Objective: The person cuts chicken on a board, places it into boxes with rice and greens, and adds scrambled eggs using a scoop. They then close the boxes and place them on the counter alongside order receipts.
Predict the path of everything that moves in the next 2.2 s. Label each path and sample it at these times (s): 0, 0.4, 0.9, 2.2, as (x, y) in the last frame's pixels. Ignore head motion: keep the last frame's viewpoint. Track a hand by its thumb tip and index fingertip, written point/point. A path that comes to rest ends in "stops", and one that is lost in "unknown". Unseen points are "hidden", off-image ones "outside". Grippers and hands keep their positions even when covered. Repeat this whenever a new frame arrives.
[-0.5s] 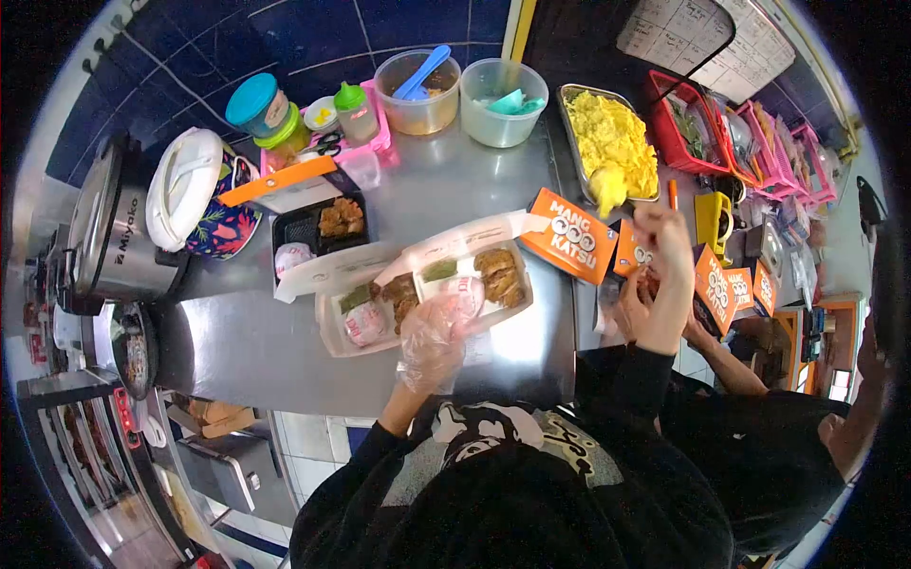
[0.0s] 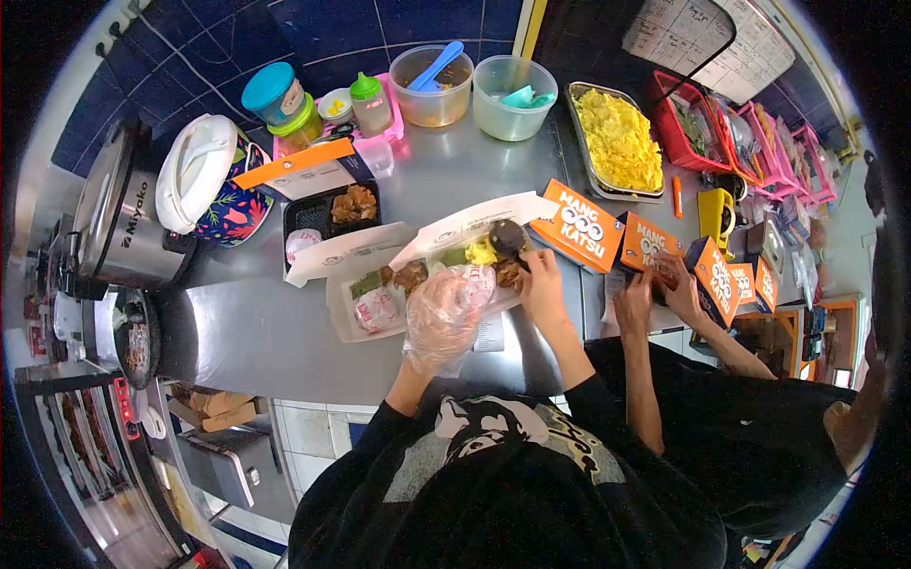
metal scoop: (508, 239) (619, 167) (601, 170) (417, 293)
left hand: (476, 304)/(468, 279) (569, 265)/(570, 232) (606, 195)/(604, 192) (346, 320)/(333, 311)
right hand: (523, 263)/(525, 250) (627, 190)/(627, 187) (612, 175)/(612, 172) (450, 308)/(438, 294)

